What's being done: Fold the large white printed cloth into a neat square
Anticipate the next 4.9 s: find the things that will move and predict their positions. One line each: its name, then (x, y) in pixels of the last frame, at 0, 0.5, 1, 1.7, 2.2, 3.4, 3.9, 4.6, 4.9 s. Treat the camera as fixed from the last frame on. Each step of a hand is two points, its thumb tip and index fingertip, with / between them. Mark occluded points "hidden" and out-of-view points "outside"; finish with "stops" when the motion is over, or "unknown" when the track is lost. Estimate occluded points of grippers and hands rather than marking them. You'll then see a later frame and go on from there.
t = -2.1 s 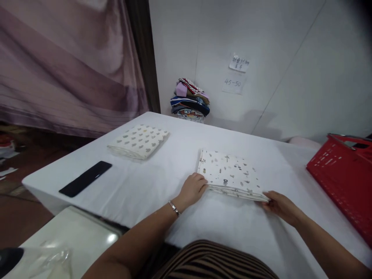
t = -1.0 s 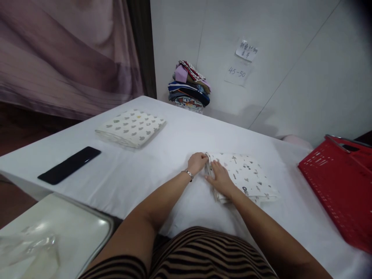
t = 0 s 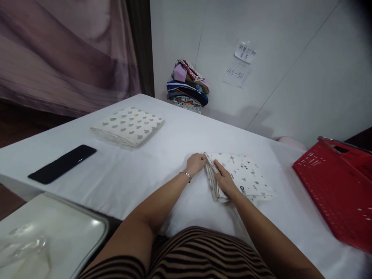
left hand: (205, 160)/(205, 163) (208, 163)/(208, 168) (209, 163)/(208, 165) (207, 162)/(206, 165) (206, 162)/(205, 166) (203, 155)/(205, 155) stops
right hand: (216, 174)/(214, 160) (213, 169)/(213, 159) (250, 165)/(254, 163) (243, 161)/(244, 156) (228, 161)/(228, 154) (212, 167)/(210, 170) (211, 167)/(211, 171) (213, 172)/(211, 173) (212, 174)/(212, 173)

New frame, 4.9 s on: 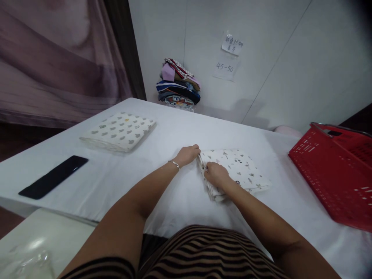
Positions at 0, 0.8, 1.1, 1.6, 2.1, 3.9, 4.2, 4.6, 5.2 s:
white cloth with small printed figures: (232, 172) (232, 172) (232, 172) (232, 172) (232, 173) (231, 169) (225, 170) (225, 169) (229, 169)
left hand: (197, 154)/(199, 155) (197, 159)/(197, 160) (202, 163)/(201, 168) (205, 164)/(203, 169) (206, 167)/(204, 170) (201, 152)/(196, 157) (201, 154)/(198, 156) (199, 151)/(195, 152) (221, 196)/(218, 193)
right hand: (207, 171)/(207, 170) (207, 170)/(207, 172) (206, 173)/(206, 170) (210, 168)/(208, 169) (210, 169)/(208, 169) (204, 172)/(202, 173) (230, 167)/(227, 162) (254, 168)/(251, 164) (264, 177)/(267, 180)

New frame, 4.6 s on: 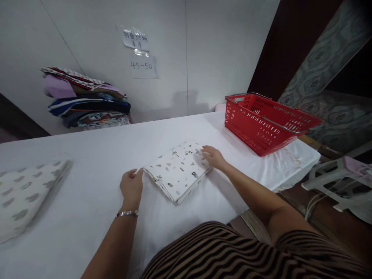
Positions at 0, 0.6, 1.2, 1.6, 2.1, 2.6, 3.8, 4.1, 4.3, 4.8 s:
white cloth with small printed figures: (179, 169) (183, 167) (181, 165) (181, 165) (181, 165) (181, 165) (183, 168) (192, 163) stops
left hand: (143, 168)/(140, 171) (183, 198)/(180, 197) (190, 185)/(188, 187) (187, 183)/(187, 187) (192, 191)/(189, 190) (188, 189)/(188, 191) (186, 204)/(193, 195) (200, 198)/(205, 189) (208, 196)/(212, 187) (173, 181)/(179, 176)
right hand: (203, 154)/(200, 152) (215, 155)/(217, 157) (211, 165)/(207, 165) (210, 165)/(207, 166) (213, 167)/(208, 168) (214, 163)/(210, 164) (209, 160)/(212, 157) (212, 150)/(214, 144) (215, 148)/(218, 144) (195, 183)/(190, 175)

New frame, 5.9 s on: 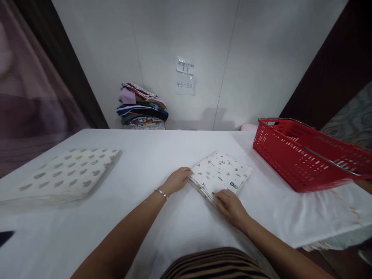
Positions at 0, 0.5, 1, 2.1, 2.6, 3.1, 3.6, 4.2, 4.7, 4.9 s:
white cloth with small printed figures: (220, 175) (218, 175) (219, 175) (215, 176) (217, 177) (208, 170) (201, 165) stops
left hand: (187, 177)/(195, 175) (187, 177)/(191, 177) (203, 184)/(205, 175) (221, 200)/(223, 187) (198, 174)/(192, 166) (184, 155)/(183, 150) (195, 170)/(195, 164) (193, 182)/(199, 176) (177, 184)/(178, 173) (177, 183)/(180, 175)
right hand: (215, 202)/(213, 200) (216, 204)/(214, 202) (215, 206)/(212, 200) (229, 174)/(232, 168) (239, 168)/(241, 166) (231, 170)/(234, 171) (228, 167)/(226, 171) (227, 174)/(233, 177) stops

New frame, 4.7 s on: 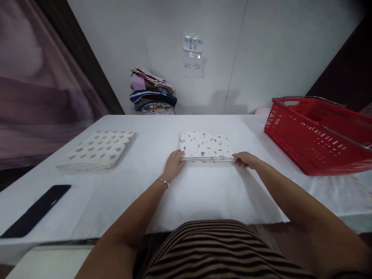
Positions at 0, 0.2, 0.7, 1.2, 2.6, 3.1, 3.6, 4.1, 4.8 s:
left hand: (183, 160)/(184, 152) (183, 160)/(185, 153) (184, 163)/(181, 158) (186, 161)/(187, 164) (185, 156)/(185, 161) (190, 160)/(186, 164) (190, 160)/(187, 167) (184, 156)/(186, 162) (185, 157)/(184, 162)
right hand: (232, 156)/(235, 159) (233, 155)/(235, 158) (228, 152)/(227, 151) (186, 159)/(186, 160) (189, 156)/(189, 155) (190, 153)/(189, 152) (190, 156)/(186, 153) (189, 158)/(186, 157) (201, 160)/(198, 158)

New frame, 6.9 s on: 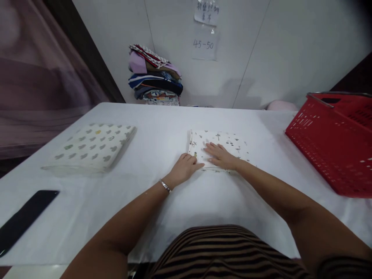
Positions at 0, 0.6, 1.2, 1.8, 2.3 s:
left hand: (197, 166)/(204, 166) (216, 171)/(214, 158) (213, 170)/(213, 158) (204, 155)/(197, 145) (204, 140)/(196, 133)
right hand: (210, 162)/(204, 150) (221, 174)/(218, 159) (243, 174)/(238, 165) (232, 151)/(233, 145) (226, 140)/(230, 134)

